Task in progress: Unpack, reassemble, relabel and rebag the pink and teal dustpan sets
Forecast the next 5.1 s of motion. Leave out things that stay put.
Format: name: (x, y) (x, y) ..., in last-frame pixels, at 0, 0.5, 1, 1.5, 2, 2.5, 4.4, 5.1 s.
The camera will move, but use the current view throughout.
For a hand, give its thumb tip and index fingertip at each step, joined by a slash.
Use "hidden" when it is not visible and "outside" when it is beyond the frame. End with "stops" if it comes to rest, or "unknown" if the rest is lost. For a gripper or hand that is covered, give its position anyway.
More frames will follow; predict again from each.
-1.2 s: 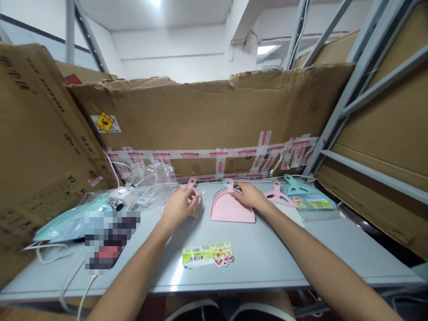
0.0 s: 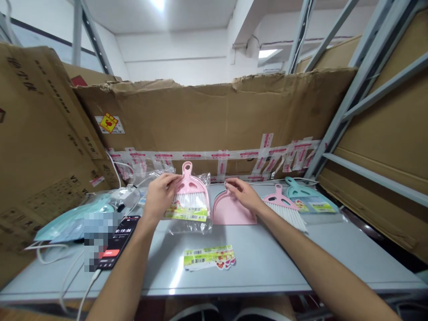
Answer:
pink dustpan: (190, 195) (219, 191) (215, 195) (221, 199) (216, 194) (216, 192) (195, 191) (244, 213)
pink brush with white bristles: (189, 193) (221, 189) (217, 193) (219, 196) (217, 193) (216, 191) (203, 194) (225, 215)
green printed label card: (187, 214) (216, 201) (204, 205) (210, 208) (204, 203) (206, 207) (196, 204) (202, 221)
clear plastic bag: (189, 206) (216, 197) (210, 196) (216, 200) (210, 194) (214, 186) (154, 178) (154, 178)
left hand: (178, 181)/(184, 179) (190, 180)/(186, 171) (216, 197)/(212, 193) (219, 200)/(212, 190) (209, 192)/(207, 190) (207, 194)/(211, 190) (199, 189)/(200, 187) (214, 215)/(212, 214)
right hand: (226, 184)/(224, 182) (226, 187)/(230, 181) (235, 178)/(236, 174) (241, 185)/(235, 180) (239, 177)/(234, 178) (234, 172)/(231, 178) (192, 172)/(185, 165) (231, 190)/(234, 190)

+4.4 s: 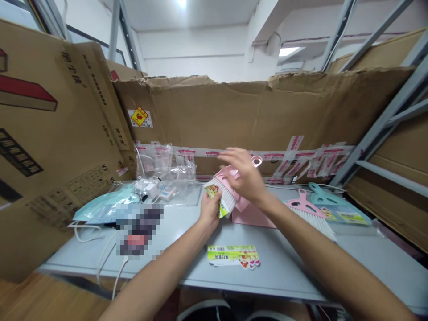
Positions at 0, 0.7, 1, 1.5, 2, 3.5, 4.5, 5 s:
pink dustpan: (229, 186) (270, 214) (267, 214) (262, 210) stops
pink brush with white bristles: (226, 191) (247, 214) (242, 211) (241, 199) (271, 192) (307, 214) stops
teal dustpan: (334, 205) (334, 205) (334, 205) (334, 205) (334, 205) (343, 208) (262, 214) (249, 191)
teal brush with blue bristles: (332, 203) (332, 203) (332, 203) (332, 203) (332, 203) (341, 205) (262, 209) (250, 189)
green printed label card: (217, 200) (225, 218) (218, 210) (218, 192) (234, 230) (235, 257) stops
green printed label card: (346, 217) (346, 217) (346, 217) (346, 217) (346, 217) (345, 215) (257, 224) (243, 187)
clear plastic bag: (341, 211) (341, 211) (341, 211) (341, 211) (341, 211) (349, 213) (260, 220) (244, 187)
left hand: (222, 186)/(220, 184) (239, 212)/(235, 211) (231, 207)/(227, 206) (233, 198)/(232, 195) (255, 227)/(246, 226) (231, 202)/(229, 209) (253, 218)/(250, 218) (248, 200)/(239, 184)
right hand: (222, 168)/(215, 160) (253, 189)/(255, 190) (254, 188)/(251, 184) (258, 205)/(252, 198) (284, 171)/(283, 172) (328, 187)/(327, 190) (262, 187)/(263, 181) (264, 182)/(265, 183)

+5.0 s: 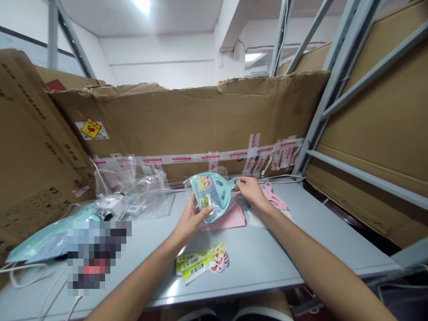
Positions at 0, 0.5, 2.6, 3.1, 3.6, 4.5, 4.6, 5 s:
teal dustpan: (213, 194) (203, 191) hidden hidden (204, 196) (210, 200) (215, 208) (217, 215)
teal brush with blue bristles: (215, 193) (206, 189) hidden hidden (199, 201) (210, 199) (215, 203) (218, 204)
green printed label card: (202, 193) (191, 191) hidden hidden (189, 216) (200, 207) (208, 213) (211, 213)
clear plastic bag: (209, 192) (201, 186) (135, 175) (121, 185) (148, 208) stops
left hand: (210, 204)/(206, 189) (203, 198)/(198, 187) unknown

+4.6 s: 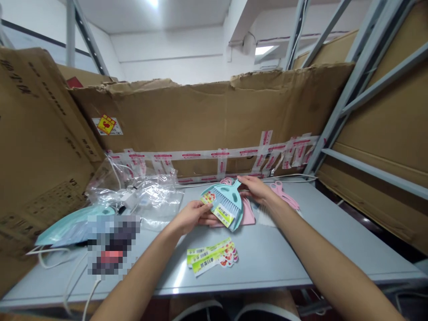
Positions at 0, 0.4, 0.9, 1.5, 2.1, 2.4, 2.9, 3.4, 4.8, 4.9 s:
pink dustpan: (247, 213) (247, 213) (247, 213) (247, 213) (247, 213) (243, 209) (237, 200) (230, 191) (249, 195) (249, 195)
teal dustpan: (223, 204) (225, 211) (238, 229) (235, 230) (233, 223) (231, 230) (234, 224) (243, 220) (267, 218) (269, 217)
teal brush with blue bristles: (225, 200) (228, 200) (244, 183) (280, 213) (285, 209) (285, 209) (285, 209) (302, 208) (319, 206) (319, 206)
green printed label card: (218, 209) (225, 208) (225, 216) (216, 241) (223, 244) (207, 263) (164, 267) (172, 266) stops
clear plastic bag: (158, 203) (158, 203) (158, 203) (158, 203) (158, 203) (158, 203) (158, 203) (158, 203) (143, 181) (142, 181)
left hand: (216, 203)/(216, 209) (214, 207)/(211, 223) (225, 237)/(215, 244) (202, 257)/(196, 246) (220, 252)/(219, 242) (244, 311)/(255, 272) (200, 289)/(207, 250) (238, 232)/(229, 201) (161, 183)/(166, 170) (157, 178)/(161, 166)
right hand: (234, 175)/(239, 181) (236, 174)/(239, 179) (255, 158)/(257, 166) (249, 188)/(250, 182) (230, 184)/(229, 185) (216, 215)/(210, 201) (213, 207)/(206, 193) (260, 199)/(262, 197) (248, 191)/(243, 183) (248, 191)/(243, 183)

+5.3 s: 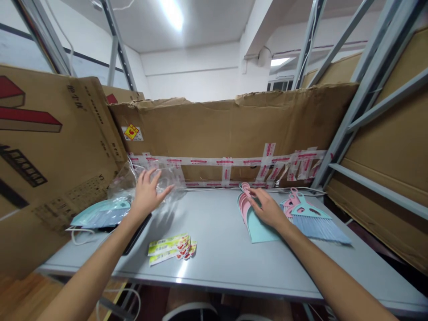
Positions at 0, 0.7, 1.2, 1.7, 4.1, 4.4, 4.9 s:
teal dustpan: (262, 226) (262, 226) (262, 226) (262, 226) (212, 185) (217, 202) (224, 217)
teal brush with blue bristles: (312, 219) (312, 219) (312, 219) (306, 219) hidden (238, 218) (230, 222)
left hand: (169, 187)/(161, 174) (196, 220)/(195, 208) (222, 214)/(222, 209) (216, 211)/(216, 214) (201, 187)/(201, 187) (206, 194)/(210, 191) (227, 207)/(230, 206)
right hand: (249, 198)/(245, 191) (251, 197)/(249, 191) (272, 191)/(272, 189) (292, 192)/(295, 190) unknown

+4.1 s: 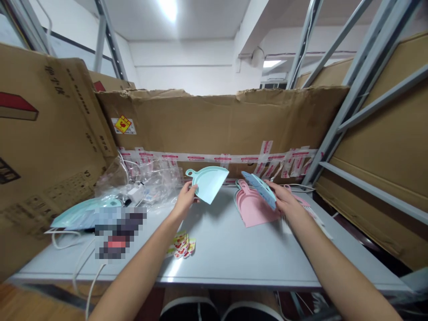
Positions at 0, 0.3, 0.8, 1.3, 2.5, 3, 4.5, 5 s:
teal dustpan: (210, 182) (215, 199) (224, 214) (225, 209) (223, 209) (223, 210) (202, 202) (189, 202)
teal brush with blue bristles: hidden (243, 215) (235, 219) (225, 211) (223, 211) (223, 212) (203, 203) (189, 203)
left hand: (199, 184)/(198, 184) (204, 191)/(207, 188) (227, 204)/(229, 203) (222, 200)/(221, 201) (223, 200)/(226, 196) (223, 199)/(226, 196) (218, 210)/(221, 206) (207, 205)/(205, 204)

